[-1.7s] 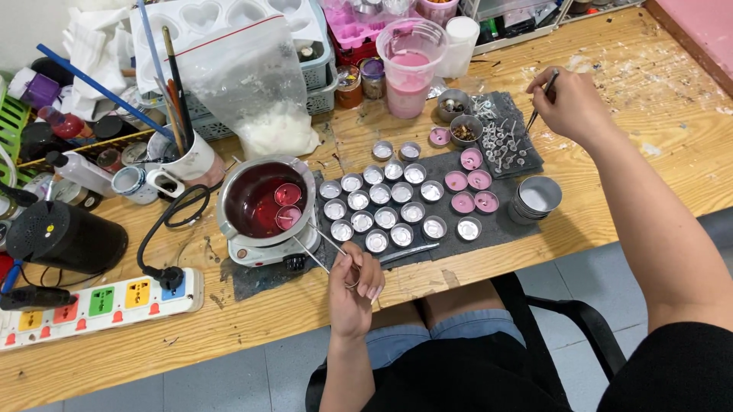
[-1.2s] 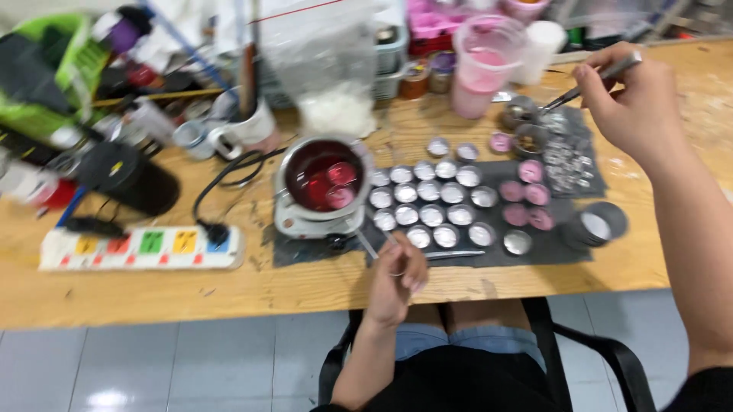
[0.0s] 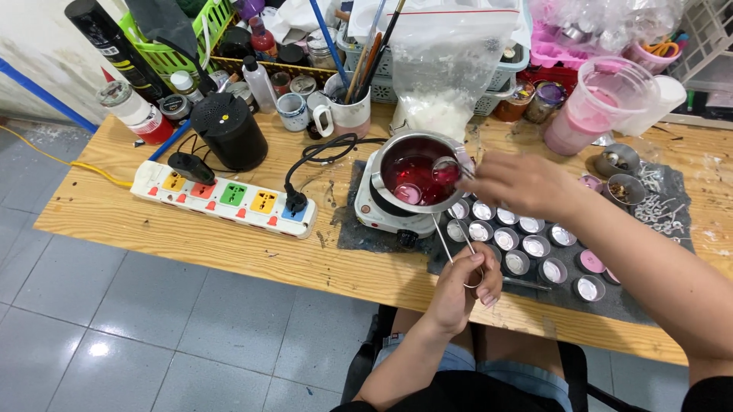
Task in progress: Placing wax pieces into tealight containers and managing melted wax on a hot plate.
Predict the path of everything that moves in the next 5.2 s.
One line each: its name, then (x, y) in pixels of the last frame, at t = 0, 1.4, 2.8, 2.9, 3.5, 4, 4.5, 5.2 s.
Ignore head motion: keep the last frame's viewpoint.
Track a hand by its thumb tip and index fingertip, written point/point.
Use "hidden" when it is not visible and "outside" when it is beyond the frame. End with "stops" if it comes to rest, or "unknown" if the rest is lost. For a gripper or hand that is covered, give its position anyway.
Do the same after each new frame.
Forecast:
metal tweezers: (470, 174) (479, 201) (562, 156) (595, 164) (628, 186) (493, 145) (435, 149) (452, 162)
aluminium tealight cup: (444, 171) (450, 182) (499, 173) (530, 185) (586, 214) hidden hidden (577, 211)
aluminium tealight cup: (407, 193) (407, 193) (407, 193) (407, 193) (407, 193) (407, 193) (407, 193) (433, 179)
right hand: (483, 192)/(463, 180) (484, 220)/(473, 215) (563, 145)/(559, 136) (594, 153)/(590, 145) (618, 180)/(620, 175) (480, 140)/(483, 132) (424, 153)/(420, 142) (436, 162)/(432, 154)

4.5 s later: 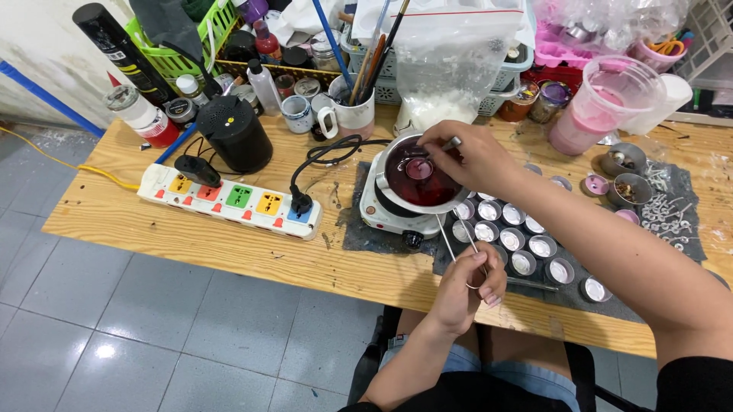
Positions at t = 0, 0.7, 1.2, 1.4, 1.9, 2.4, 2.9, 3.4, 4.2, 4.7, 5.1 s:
metal tweezers: (440, 150) (457, 163) (469, 145) (477, 157) (479, 211) (487, 204) (488, 199) (487, 199) (610, 164) (669, 225) (645, 169)
aluminium tealight cup: (418, 168) (439, 180) (442, 184) (439, 180) (447, 191) (450, 186) (451, 182) (447, 184) (527, 174) (601, 231) (590, 189)
right hand: (429, 154)/(425, 143) (442, 163)/(437, 155) (456, 147)/(453, 137) (466, 158)/(459, 149) (493, 232)/(476, 226) (494, 221)/(487, 212) (497, 210)/(489, 202) (491, 211)/(485, 202) (601, 151)/(601, 144) (664, 216)/(661, 208) (637, 161)/(636, 154)

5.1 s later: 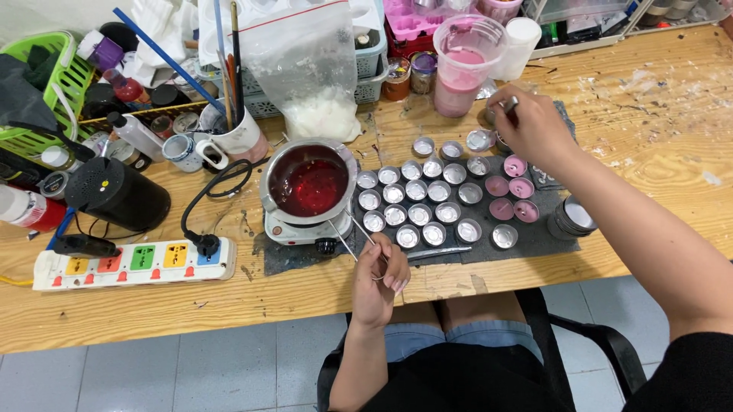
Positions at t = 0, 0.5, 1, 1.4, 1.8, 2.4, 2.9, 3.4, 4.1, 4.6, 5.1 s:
metal tweezers: (504, 114) (486, 107) (498, 211) (487, 226) (474, 222) (408, 174) (320, 174) (329, 163) (322, 167) (323, 159) (321, 151)
aluminium tealight cup: (480, 141) (463, 125) stops
right hand: (496, 109)/(493, 103) (475, 106)/(480, 99) (494, 209)/(483, 211) (501, 230)/(486, 217) (494, 231)/(481, 221) (387, 179)/(390, 167) (319, 187)/(309, 173) (324, 175)/(322, 157) (320, 178)/(312, 159) (318, 172)/(312, 150) (312, 162)/(304, 142)

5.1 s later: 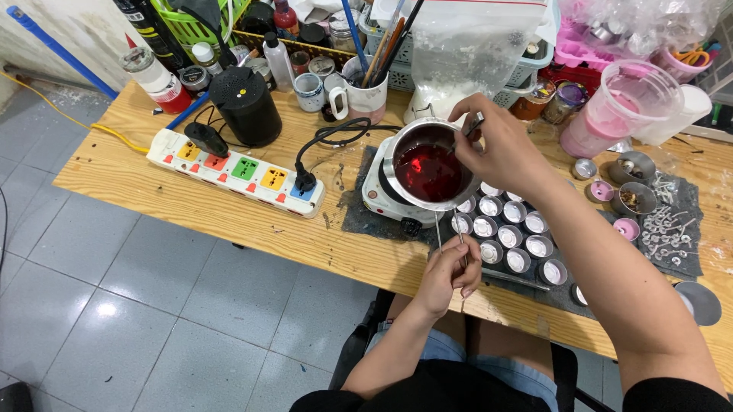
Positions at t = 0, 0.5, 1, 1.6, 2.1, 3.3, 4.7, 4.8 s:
metal tweezers: (468, 132) (451, 157) (476, 141) (467, 151) (483, 140) outside (494, 168) (479, 164)
left hand: (460, 243)/(475, 259) (460, 242)/(476, 259) (458, 242)/(474, 259) (459, 242)/(474, 258) (458, 243)/(475, 258) (441, 232)/(460, 246) (463, 251)/(482, 263) (463, 250)/(481, 264)
right hand: (454, 139)/(455, 118) (443, 169)/(438, 151) (462, 149)/(462, 134) (455, 161)/(454, 144) (472, 144)/(478, 126) outside (482, 177)/(486, 159) (466, 172)/(472, 154)

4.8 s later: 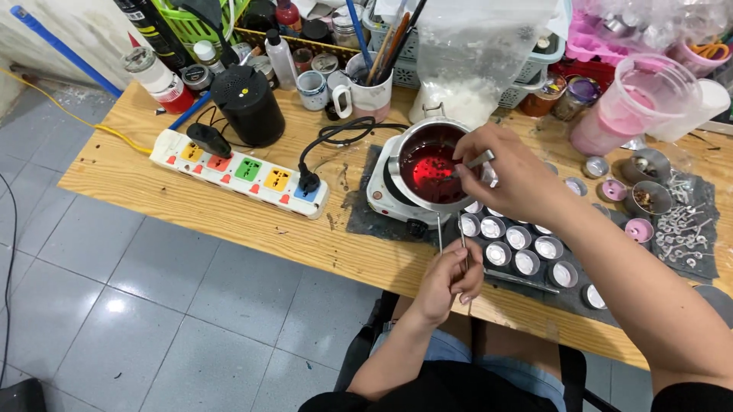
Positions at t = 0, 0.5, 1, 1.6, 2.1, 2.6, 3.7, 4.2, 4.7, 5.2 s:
metal tweezers: (472, 164) (463, 151) (461, 159) (465, 160) (482, 149) (541, 135) outside (687, 168) (670, 169) (591, 150)
steel melting pot with wire handle: (436, 166) (435, 165) (434, 165) (434, 165) (435, 166) (440, 169) (453, 168) (454, 168) (447, 169) (442, 173)
pink tealight candle: (614, 190) (614, 190) (614, 190) (614, 190) (614, 190) (614, 190) (614, 190) (614, 190) (608, 190) (501, 166)
left hand: (459, 248)/(477, 262) (459, 247)/(477, 260) (456, 246)/(475, 261) (456, 248)/(474, 260) (456, 249)/(475, 262) (452, 248)/(471, 262) (443, 242)/(457, 257) (450, 244)/(463, 261) (449, 245)/(462, 263) (455, 249)/(472, 266)
right hand: (460, 172)/(465, 153) (452, 161)/(450, 146) (449, 170)/(448, 154) (450, 169)/(451, 152) (473, 154)/(475, 133) (527, 141)/(541, 118) outside (669, 172)/(684, 159) (656, 176)/(665, 165) (579, 153)/(595, 142)

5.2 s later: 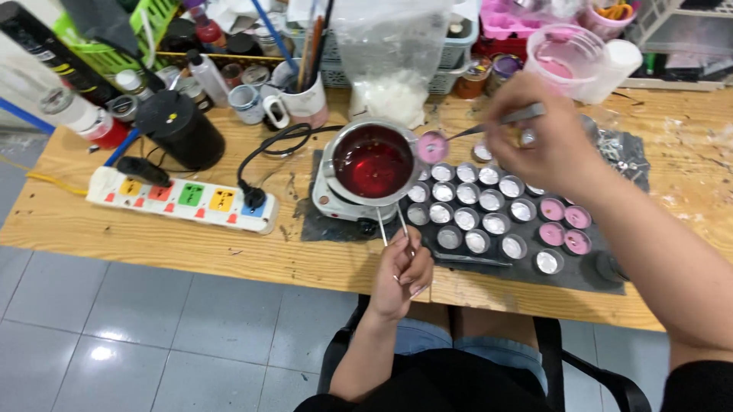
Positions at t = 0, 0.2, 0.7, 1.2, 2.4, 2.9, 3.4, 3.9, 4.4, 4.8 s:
metal tweezers: (498, 121) (427, 136) (528, 130) (584, 223) (601, 263) (598, 261) (473, 189) (397, 162) (435, 144) (489, 115)
steel melting pot with wire handle: (373, 162) (377, 163) (370, 163) (368, 162) (373, 158) (366, 158) (369, 164) (360, 164) (355, 157) (356, 155)
pink tealight candle: (432, 148) (394, 161) (383, 166) stops
pink tealight candle: (552, 233) (552, 233) (552, 233) (552, 233) (552, 233) (549, 222) (400, 177) (352, 179) stops
left hand: (398, 235)/(415, 249) (398, 236)/(414, 250) (391, 233)/(411, 246) (395, 229)/(417, 239) (399, 226)/(420, 234) (395, 226)/(417, 238) (401, 238)/(419, 245) (395, 237)/(414, 244) (379, 224)/(400, 234) (373, 224)/(396, 234)
right hand: (490, 126)/(498, 113) (417, 144)/(419, 125) (530, 134)/(537, 131) (593, 228)/(587, 220) (597, 257)/(607, 257) (590, 256)/(605, 254) (461, 189)/(468, 180) (384, 167)/(385, 153) (428, 148)/(423, 127) (484, 127)/(482, 104)

